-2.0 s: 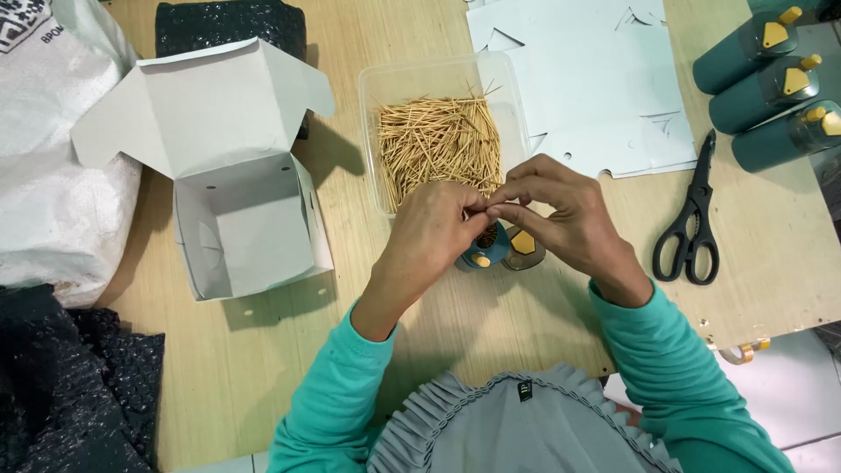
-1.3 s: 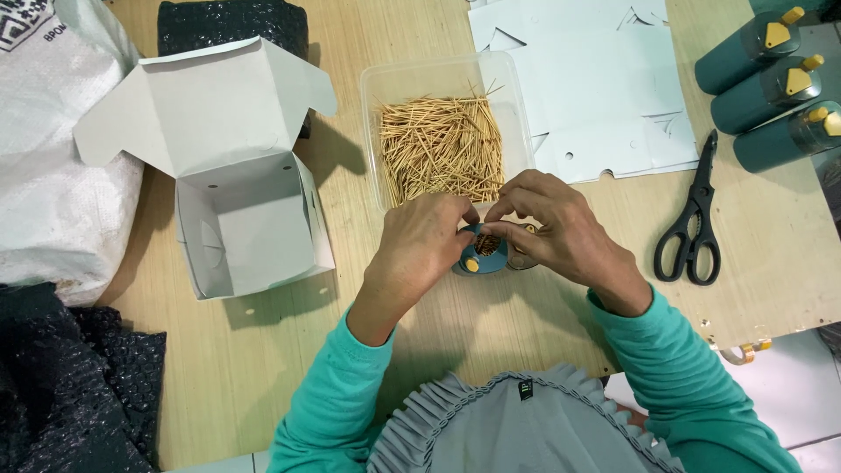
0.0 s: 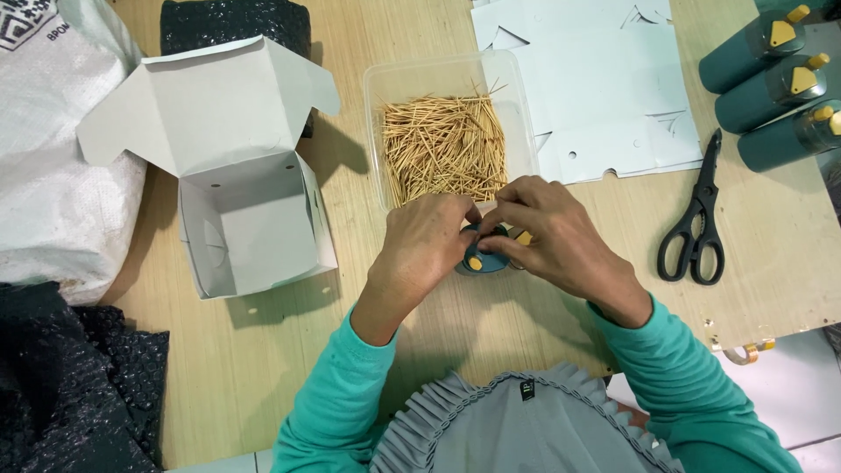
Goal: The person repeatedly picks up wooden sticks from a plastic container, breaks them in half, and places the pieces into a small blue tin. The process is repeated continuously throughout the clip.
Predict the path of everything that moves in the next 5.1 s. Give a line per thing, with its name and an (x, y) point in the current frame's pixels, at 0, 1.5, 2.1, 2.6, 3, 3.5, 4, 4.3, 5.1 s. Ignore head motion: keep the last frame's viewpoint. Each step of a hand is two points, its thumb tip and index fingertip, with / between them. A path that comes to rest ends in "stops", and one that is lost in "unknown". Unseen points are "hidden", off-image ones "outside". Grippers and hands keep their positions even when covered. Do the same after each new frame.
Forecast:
small bunch of wooden toothpicks: hidden hidden hidden hidden (441, 125) (444, 129) (458, 110) (457, 110) (444, 112)
left hand: (469, 231)/(470, 223) (398, 163)/(403, 163) (399, 173)/(400, 173) (398, 171)/(394, 179) (424, 137)/(425, 127) (449, 139)/(456, 141) (446, 136)/(449, 137) (441, 128)/(447, 121) (438, 120)/(441, 105)
right hand: (481, 239)/(483, 232) (405, 112)/(414, 103) (419, 134)/(419, 125) (423, 130)/(430, 128) (453, 118)/(456, 131) (448, 116)/(461, 139) (469, 95)/(469, 123) (471, 102)/(454, 111) (457, 116)/(445, 115)

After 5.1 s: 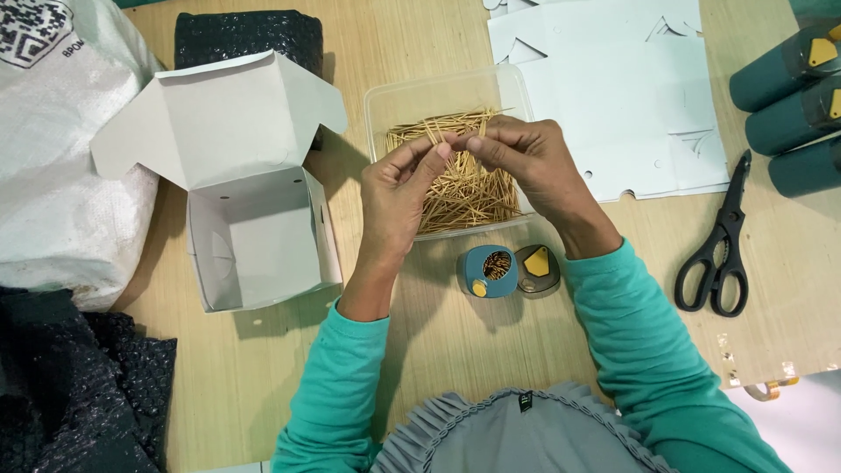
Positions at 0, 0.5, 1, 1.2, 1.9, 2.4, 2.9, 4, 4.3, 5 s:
small bunch of wooden toothpicks: (455, 138) (453, 145) (453, 147) (454, 152) (445, 152) (431, 148) (435, 150) (436, 142) (453, 169) (498, 226)
left hand: (448, 146)/(452, 130) (449, 150)/(452, 130) (456, 162)/(462, 135) (457, 165)/(460, 146) (448, 150)/(452, 152) (434, 140)/(437, 135) (436, 142)/(440, 142) (444, 148)/(447, 145) (462, 169)/(461, 168) (504, 239)/(507, 234)
right hand: (468, 143)/(456, 140) (457, 159)/(459, 175) (460, 158)/(462, 177) (452, 172)/(459, 189) (452, 176)/(456, 189) (457, 160)/(454, 173) (448, 181)/(448, 173) (445, 177)/(460, 160) (437, 218)/(434, 109) (499, 220)/(487, 215)

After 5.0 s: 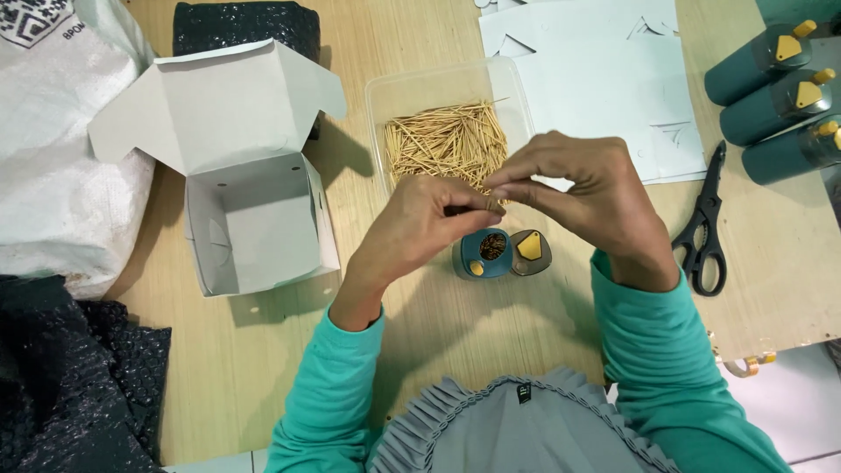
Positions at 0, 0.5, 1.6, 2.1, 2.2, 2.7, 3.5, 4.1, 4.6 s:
small bunch of wooden toothpicks: (493, 202) (491, 241) hidden hidden hidden hidden hidden hidden hidden
small bunch of wooden toothpicks: hidden hidden hidden hidden hidden hidden (447, 146) (453, 125) (446, 149)
left hand: (498, 216)/(500, 212) (484, 235)/(488, 226) (471, 243)/(473, 228) (470, 243)/(473, 227) (470, 243)/(473, 228) (436, 170)/(445, 162) (427, 160)/(435, 148) (435, 143)/(439, 143) (439, 160)/(445, 153)
right hand: (494, 195)/(483, 189) (502, 225)/(490, 226) (491, 242)/(504, 238) (489, 244)/(499, 240) (492, 238)/(502, 240) (476, 148)/(490, 156) (455, 136)/(464, 141) (476, 113)/(470, 112) (460, 153)/(475, 156)

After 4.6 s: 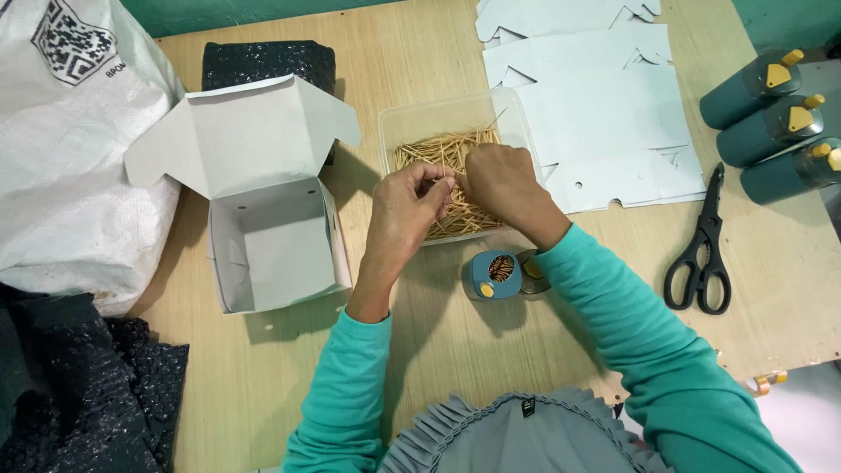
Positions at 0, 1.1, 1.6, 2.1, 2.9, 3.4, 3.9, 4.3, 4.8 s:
small bunch of wooden toothpicks: (455, 173) (460, 167) (457, 173) (448, 160) (452, 167) (457, 172) (443, 158) (437, 155) (417, 144)
left hand: (449, 184)/(454, 177) (459, 168)/(455, 159) (457, 168)/(455, 167) (448, 163)/(449, 161) (449, 160)/(447, 155) (455, 164)/(455, 157) (448, 161)/(444, 155) (443, 157)/(438, 152) (422, 148)/(423, 149)
right hand: (468, 177)/(482, 180) (465, 178)/(471, 183) (458, 187)/(462, 186) (461, 187)/(470, 191) (458, 183)/(471, 187) (458, 187)/(470, 191) (459, 182)/(466, 183) (462, 185)/(462, 184) (451, 207)/(453, 183)

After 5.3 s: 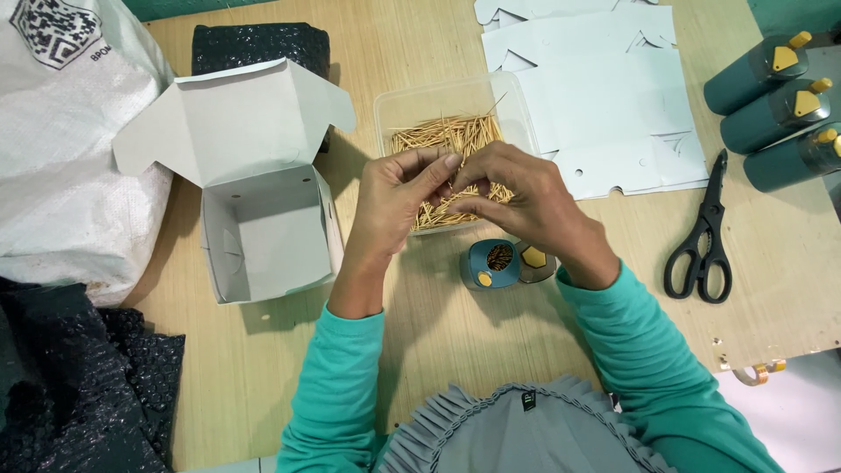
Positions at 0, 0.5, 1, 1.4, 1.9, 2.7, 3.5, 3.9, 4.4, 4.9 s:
small bunch of wooden toothpicks: (453, 168) (515, 214) (503, 256) (494, 257) (500, 257) hidden hidden hidden hidden hidden
left hand: (454, 158)/(456, 155) (519, 222)/(525, 215) (504, 260)/(508, 256) (487, 256)/(493, 252) (483, 255)/(491, 253) (483, 254)/(488, 251) (483, 240)/(489, 238) (449, 193)/(456, 195) (440, 175)/(441, 145) (446, 150)/(453, 133)
right hand: (449, 202)/(449, 185) (518, 211)/(511, 201) (512, 249)/(501, 244) (502, 257)/(499, 252) (518, 259)/(513, 247) (499, 260)/(500, 253) (500, 240)/(498, 230) (482, 157)/(486, 163) (462, 176)/(480, 167) (469, 163)/(485, 176)

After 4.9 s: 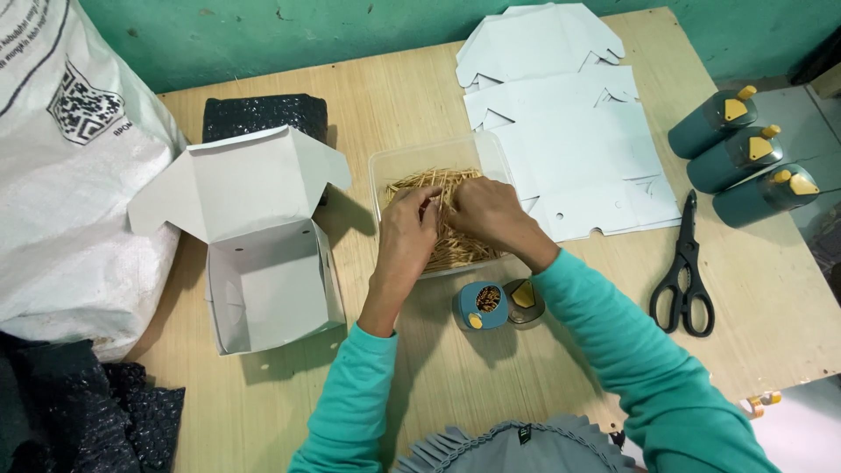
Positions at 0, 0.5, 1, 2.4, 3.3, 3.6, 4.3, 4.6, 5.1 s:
small bunch of wooden toothpicks: (440, 204) (453, 190) (462, 188) (453, 200) (428, 191) (443, 200) (420, 198) (423, 202) (459, 214)
left hand: (431, 205)/(437, 188) (459, 212)/(456, 192) (462, 207)/(463, 205) (451, 203)/(450, 195) (427, 185)/(422, 183) (438, 204)/(439, 200) (419, 197)/(421, 192) (420, 198)/(424, 196) (462, 224)/(464, 218)
right hand: (455, 214)/(470, 225) (449, 193)/(445, 194) (458, 179)/(461, 189) (475, 170)/(475, 176) (451, 220)/(456, 215) (452, 189)/(450, 192) (445, 233)/(442, 229) (436, 233)/(433, 231) (460, 202)/(455, 197)

